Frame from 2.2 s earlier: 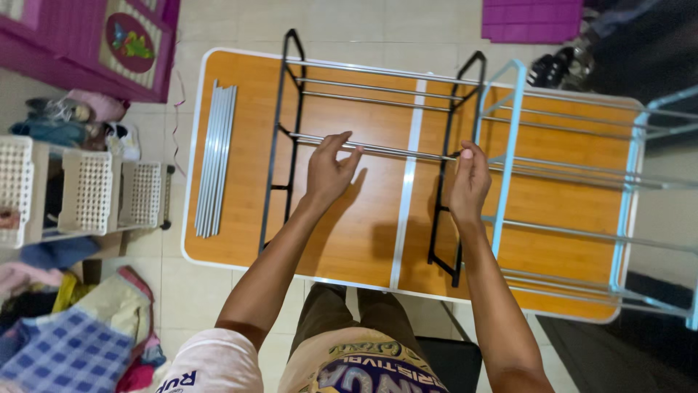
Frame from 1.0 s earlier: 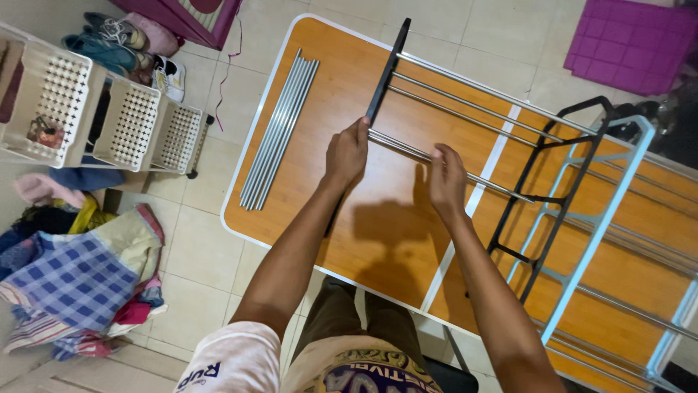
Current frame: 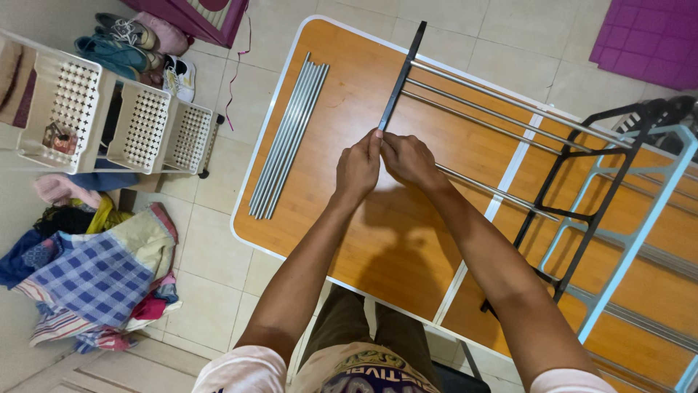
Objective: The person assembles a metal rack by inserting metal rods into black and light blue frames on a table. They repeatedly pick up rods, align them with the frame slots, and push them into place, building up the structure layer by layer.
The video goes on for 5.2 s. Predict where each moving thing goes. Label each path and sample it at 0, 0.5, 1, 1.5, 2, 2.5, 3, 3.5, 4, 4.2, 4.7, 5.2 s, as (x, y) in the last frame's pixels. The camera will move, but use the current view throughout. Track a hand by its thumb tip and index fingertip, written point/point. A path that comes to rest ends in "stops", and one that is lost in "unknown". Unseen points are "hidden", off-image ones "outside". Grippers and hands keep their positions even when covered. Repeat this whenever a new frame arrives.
silver metal rod: (469, 180) (473, 185) (470, 178) (471, 188) (474, 192) (435, 165) (450, 171) (426, 170) (370, 143) (344, 136) (316, 148) (322, 152)
black plastic rack side frame: (382, 131) (381, 129) (379, 130) (375, 139) (378, 155) stops
left hand: (378, 132)/(381, 129) (378, 130)/(382, 130) (377, 131)/(379, 129) (378, 144)/(373, 121) (407, 160)/(411, 150) (380, 142)/(383, 134) (404, 163)/(389, 145) (380, 165)/(358, 157) (315, 164)/(298, 167) (290, 174)/(283, 176) (288, 204)/(289, 194) (301, 204)/(301, 199)
right hand: (381, 142)/(378, 141) (381, 144)/(383, 139) (396, 148)/(393, 144) (409, 158)/(412, 158) (414, 163)/(416, 161) (458, 185)/(467, 183) (468, 186)/(482, 187) (460, 187)/(484, 189) (408, 142)/(421, 135) (375, 124)/(385, 116) (329, 120)/(339, 112) (337, 127)/(341, 120)

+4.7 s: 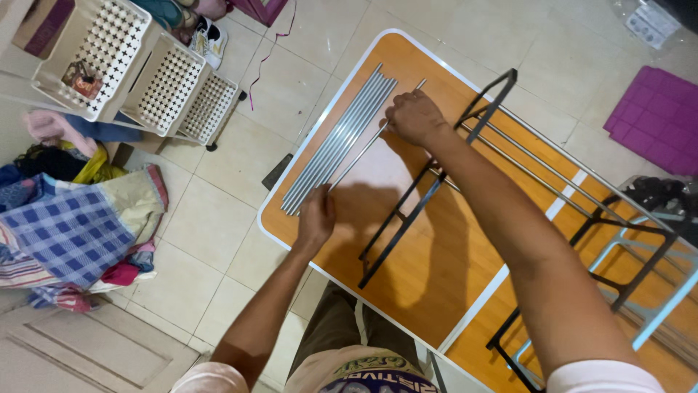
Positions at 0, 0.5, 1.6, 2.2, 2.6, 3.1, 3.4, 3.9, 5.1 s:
silver metal rod: (449, 182) (449, 182) (449, 182) (449, 182) (449, 182) (449, 182) (449, 182) (449, 182) (489, 201)
black plastic rack side frame: (594, 278) (594, 278) (594, 278) (594, 278) (594, 278) (594, 278) (594, 278) (597, 273) (622, 280)
left hand: (328, 196)/(331, 185) (335, 198)/(335, 194) (336, 192)/(333, 184) (373, 175)/(367, 160) (444, 188)/(439, 165) (534, 234)/(535, 208) (546, 238)/(548, 215) (543, 242)/(543, 222) (565, 256)/(564, 253)
right hand: (386, 124)/(397, 119) (385, 132)/(389, 127) (375, 135)/(381, 122) (425, 154)/(438, 134) (513, 211)/(535, 193) (605, 296)/(620, 285) (624, 286)/(621, 274) (623, 249)/(586, 255) (647, 257)/(609, 265)

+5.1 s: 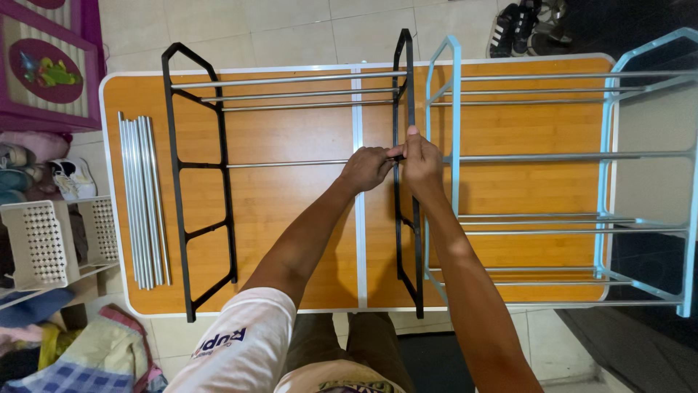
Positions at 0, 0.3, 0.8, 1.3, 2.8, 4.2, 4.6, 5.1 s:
silver metal rod: (311, 163) (310, 163) (312, 160) (311, 163) (270, 183) (316, 167) stops
black plastic rack side frame: (202, 169) (202, 169) (202, 169) (202, 169) (198, 166) (192, 167) (189, 169) (188, 172)
black plastic rack side frame: (407, 166) (409, 166) (412, 171) (406, 173) (377, 170) stops
left hand: (394, 163)/(395, 159) (394, 164)/(389, 160) (397, 170)/(383, 169) (390, 171)/(384, 159) (193, 149)/(202, 146) (184, 153)/(201, 164) (180, 153)/(194, 158) (183, 156)/(199, 165)
right hand: (414, 128)/(402, 155) (416, 127)/(402, 156) (420, 132)/(413, 164) (413, 137)/(404, 150) (273, 183)/(282, 166) (235, 173)/(235, 163) (234, 177)/(238, 169) (234, 173)/(238, 170)

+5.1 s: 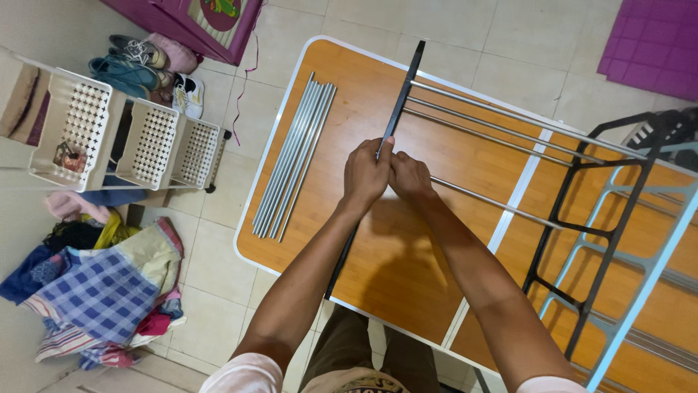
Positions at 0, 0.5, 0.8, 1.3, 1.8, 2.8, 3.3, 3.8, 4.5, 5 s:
silver metal rod: (476, 195) (466, 196) (468, 192) (463, 190) (436, 182) (332, 165) (315, 171) (331, 167) (331, 166) (315, 168)
black plastic rack side frame: (381, 153) (379, 156) (377, 167) (392, 168) stops
left hand: (390, 139)/(387, 150) (390, 143)/(386, 137) (416, 158)/(410, 125) (441, 173)/(420, 171) (404, 172)/(365, 153) (287, 204)/(272, 220) (285, 230)/(285, 222) (304, 229)/(304, 220) (304, 223)/(301, 219) (305, 220)/(298, 208)
right hand: (387, 165)/(389, 163) (422, 174)/(430, 178) (456, 187)/(462, 191) (459, 192)/(467, 195) (484, 218)/(503, 233) (374, 141)/(391, 125) (330, 138)/(330, 113) (341, 135)/(348, 122) (344, 128)/(341, 116) (316, 131)/(329, 108)

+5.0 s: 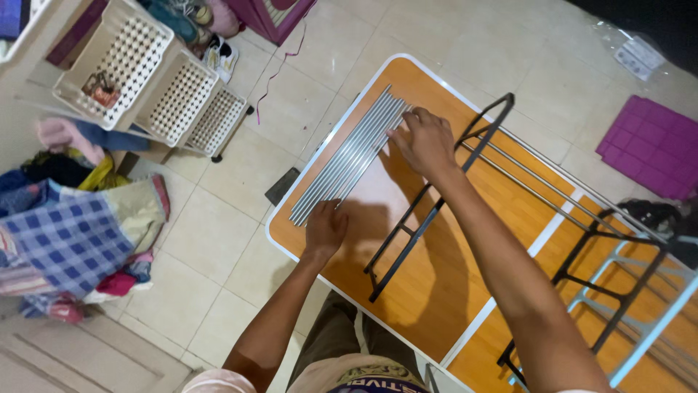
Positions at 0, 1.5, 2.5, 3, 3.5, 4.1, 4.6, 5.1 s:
silver metal rod: (576, 182) (576, 182) (569, 183) (569, 186) (568, 189) (588, 194) stops
black plastic rack side frame: (594, 289) (594, 289) (585, 298) (589, 299) (574, 296) (594, 302) stops
left hand: (344, 214)/(339, 201) (565, 240)/(564, 222) (659, 245)/(653, 237) (663, 245)/(652, 240) (659, 251)/(647, 240) (656, 228)/(654, 208) (566, 165)/(561, 145) (492, 129)/(477, 125)
right hand: (389, 133)/(405, 115) (688, 288)/(696, 280) (675, 233)/(636, 231) (672, 232)/(633, 238) (666, 236)/(622, 233) outside/(665, 247) (697, 249)/(676, 237) (640, 217)/(617, 209)

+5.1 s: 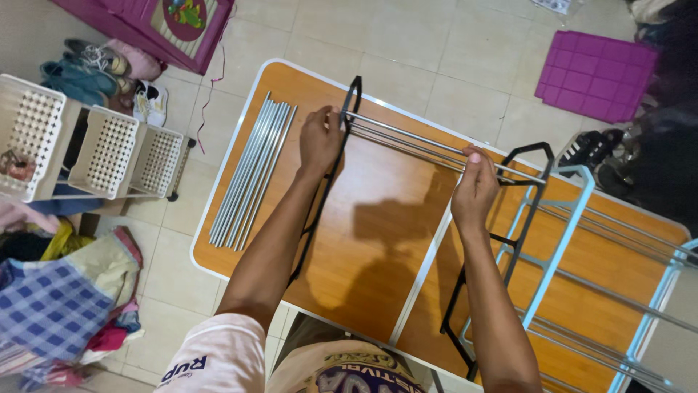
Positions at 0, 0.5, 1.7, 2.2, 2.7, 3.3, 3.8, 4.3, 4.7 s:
silver metal rod: (442, 146) (442, 146) (461, 146) (467, 147) (446, 154) (433, 172) (394, 159) (290, 152) (256, 161)
black plastic rack side frame: (328, 180) (329, 176) (327, 172) (311, 190) stops
left hand: (337, 107)/(331, 106) (343, 109)/(346, 113) (343, 108)/(348, 112) (353, 120)/(356, 103) (341, 117)/(343, 103) (384, 167)/(376, 146) (346, 162)/(327, 156) (242, 185)/(239, 183) (219, 209)/(219, 199)
right hand: (476, 155)/(465, 152) (406, 118)/(405, 113) (356, 115)/(364, 116) (370, 121)/(367, 119) (424, 154)/(432, 146) (469, 200)/(486, 208) (441, 174)/(455, 171) (328, 132)/(335, 121) (273, 130)/(276, 118)

